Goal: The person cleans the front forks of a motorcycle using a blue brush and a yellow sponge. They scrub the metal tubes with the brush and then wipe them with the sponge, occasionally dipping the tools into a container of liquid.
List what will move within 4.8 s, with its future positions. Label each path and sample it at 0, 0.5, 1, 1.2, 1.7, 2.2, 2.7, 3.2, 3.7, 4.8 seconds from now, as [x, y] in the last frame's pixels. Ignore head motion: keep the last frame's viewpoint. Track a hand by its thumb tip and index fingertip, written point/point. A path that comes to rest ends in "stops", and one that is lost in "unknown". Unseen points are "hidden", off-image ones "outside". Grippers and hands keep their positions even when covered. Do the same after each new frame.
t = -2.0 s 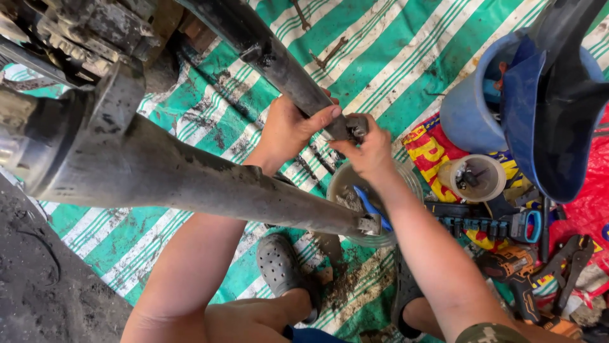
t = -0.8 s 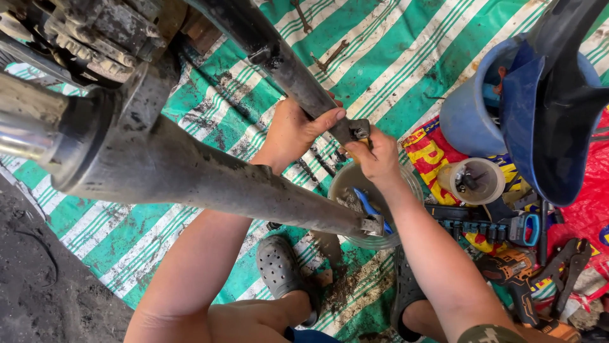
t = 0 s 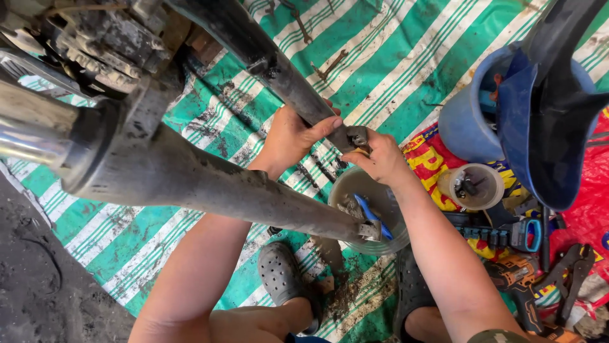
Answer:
small yellow scrubbing pad: [362, 151] [363, 151] [372, 170] [370, 165] [361, 142] [366, 161] [369, 147] [363, 133] [360, 132] [362, 144]
black and gray motorcycle fork leg: [274, 71] [264, 81] [265, 88] [258, 89] [264, 63] [266, 64] [278, 69] [277, 62] [287, 58] [275, 64]
right hand: [341, 157]/[349, 143] [344, 151]/[350, 148] [375, 150]/[376, 152] [372, 163]/[377, 147] [355, 138]/[371, 140] [372, 145]/[377, 148] [362, 150]/[372, 145] [360, 135]/[365, 127] [354, 131]/[361, 132] [360, 144]/[362, 123]

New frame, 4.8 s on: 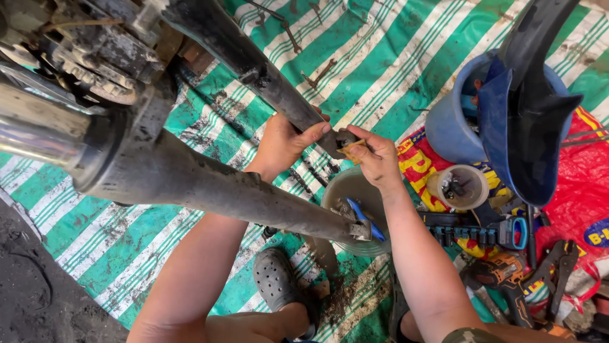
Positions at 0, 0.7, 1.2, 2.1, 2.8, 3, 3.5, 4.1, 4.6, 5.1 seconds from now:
small yellow scrubbing pad: [352, 149] [350, 149] [385, 163] [463, 196] outside [559, 277] [489, 216] [577, 299] [575, 225] outside
dark gray sandpaper sheet: hidden hidden hidden outside outside outside outside [511, 213] [560, 201] [560, 201]
left hand: [329, 129]/[321, 116] [329, 127]/[321, 115] [329, 128]/[318, 114] [277, 123]/[271, 117] [278, 255]/[259, 246] [505, 311]/[453, 267] outside [469, 192]/[466, 182] [498, 215]/[486, 200] [272, 286]/[269, 270]
right hand: [350, 148]/[352, 128] [344, 148]/[349, 134] [347, 194]/[351, 199] [464, 204]/[467, 192] outside [571, 278]/[568, 271] [410, 332]/[409, 338] [602, 298]/[596, 295] [595, 224]/[590, 222] outside

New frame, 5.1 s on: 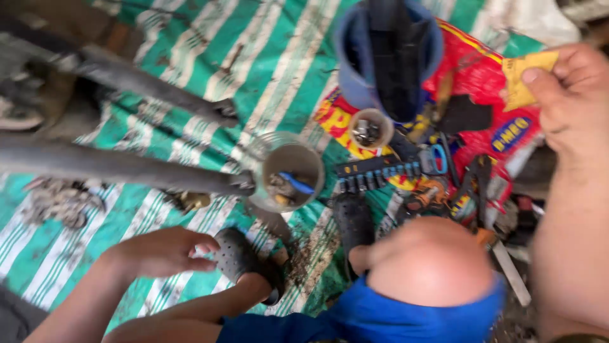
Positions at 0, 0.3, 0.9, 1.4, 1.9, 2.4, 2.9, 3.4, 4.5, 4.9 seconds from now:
small yellow scrubbing pad: [525, 78] [305, 137] [256, 128] [264, 127] [265, 128] [261, 128] [302, 133] [250, 123] [122, 74] [197, 122]
black and gray motorcycle fork leg: [90, 65] [90, 65] [79, 77] [75, 75] [71, 77] [71, 76] [66, 77] [64, 77] outside outside
left hand: [210, 266]/[212, 254] [157, 199]/[165, 209] [194, 101]/[182, 84] [196, 103]/[185, 90] [197, 103]/[186, 91] [196, 102]/[184, 89] [191, 103]/[181, 90] [192, 103]/[183, 90] [67, 68]/[78, 57] [74, 76]/[69, 58]
right hand: [534, 78]/[540, 62] [305, 136]/[301, 127] [251, 125]/[264, 120] [261, 126]/[258, 109] [261, 130]/[258, 109] [257, 126]/[259, 110] [300, 122]/[303, 117] [240, 121]/[242, 111] [115, 91]/[113, 38] [192, 143]/[192, 99]

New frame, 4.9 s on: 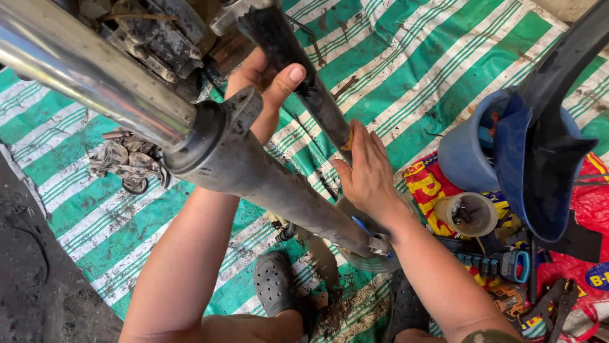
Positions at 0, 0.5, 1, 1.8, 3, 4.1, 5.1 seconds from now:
small yellow scrubbing pad: [348, 143] [345, 147] [350, 147] [357, 146] [373, 157] [330, 114] [345, 152]
left hand: [301, 73]/[299, 54] [306, 76]/[302, 59] [307, 76]/[302, 58] [333, 163]/[332, 126] [290, 43]/[286, 30] [295, 42]/[291, 33] [293, 43]/[291, 34]
right hand: [332, 160]/[356, 122] [331, 180]/[349, 135] [343, 182]/[345, 144] [345, 157]/[370, 116] [341, 162]/[380, 143] [327, 125]/[337, 101] [345, 155]/[358, 132]

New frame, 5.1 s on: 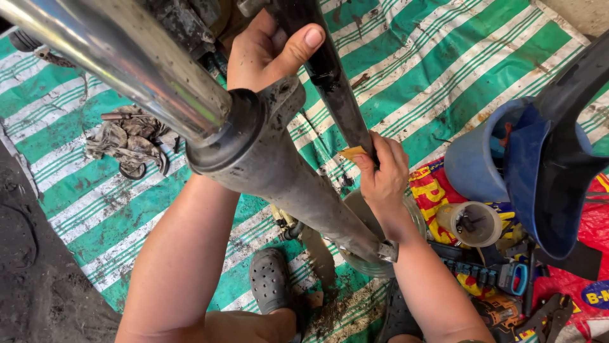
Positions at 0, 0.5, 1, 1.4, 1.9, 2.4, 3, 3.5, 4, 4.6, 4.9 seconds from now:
small yellow scrubbing pad: [354, 152] [358, 148] [348, 151] [331, 100] [333, 109] [330, 108] [346, 130] [324, 74] [323, 74] [314, 58] [324, 72]
black and gray motorcycle fork leg: [327, 79] [321, 70] [322, 72] [328, 78] [326, 79] [327, 84] [327, 86] [325, 86] [334, 90] [338, 83] [334, 90]
left hand: [314, 35]/[311, 25] [307, 28]/[306, 17] [303, 29]/[305, 22] [309, 32]/[307, 25] [304, 34]/[305, 23] [310, 37]/[308, 31] [303, 36]/[306, 29] [296, 38]/[304, 17] [271, 33]/outside [271, 16]/outside [266, 8]/outside
right hand: [354, 155]/[368, 133] [356, 148]/[371, 120] [352, 153]/[364, 123] [337, 104]/[346, 68] [337, 110]/[346, 71] [336, 109]/[340, 70] [353, 124]/[349, 104] [331, 60]/[315, 80] [329, 64]/[323, 37] [325, 53]/[323, 28] [329, 70]/[321, 26]

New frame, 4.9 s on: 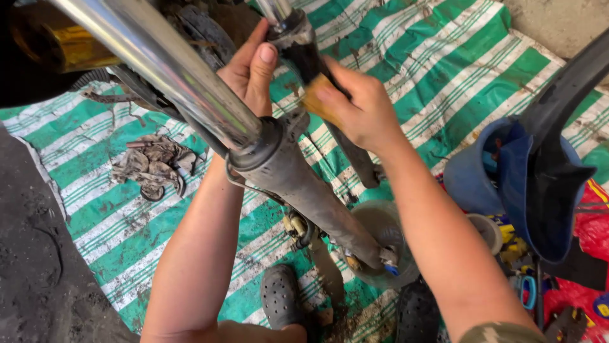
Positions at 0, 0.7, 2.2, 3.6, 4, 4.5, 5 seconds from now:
small yellow scrubbing pad: [320, 98] [325, 83] [345, 153] [376, 186] [382, 209] [390, 209] [390, 237]
black and gray motorcycle fork leg: [328, 112] [334, 110] [325, 98] [349, 108] [340, 122] [343, 131] [366, 133]
gray and chrome motorcycle fork leg: [306, 198] [306, 198] [321, 207] [252, 200] [245, 178] [247, 185] [238, 188]
left hand: [269, 49]/[263, 26] [277, 55]/[268, 27] [337, 83]/[162, 51] [212, 128]/[49, 106] [187, 102]/[56, 64] [196, 90]/[131, 73] [119, 163]/[130, 101]
right hand: [323, 96]/[316, 61] [330, 61]/[315, 76] [348, 150]/[352, 123] [385, 181]/[387, 156] [393, 204]/[390, 182] [394, 203]/[392, 192] [403, 242]/[395, 230]

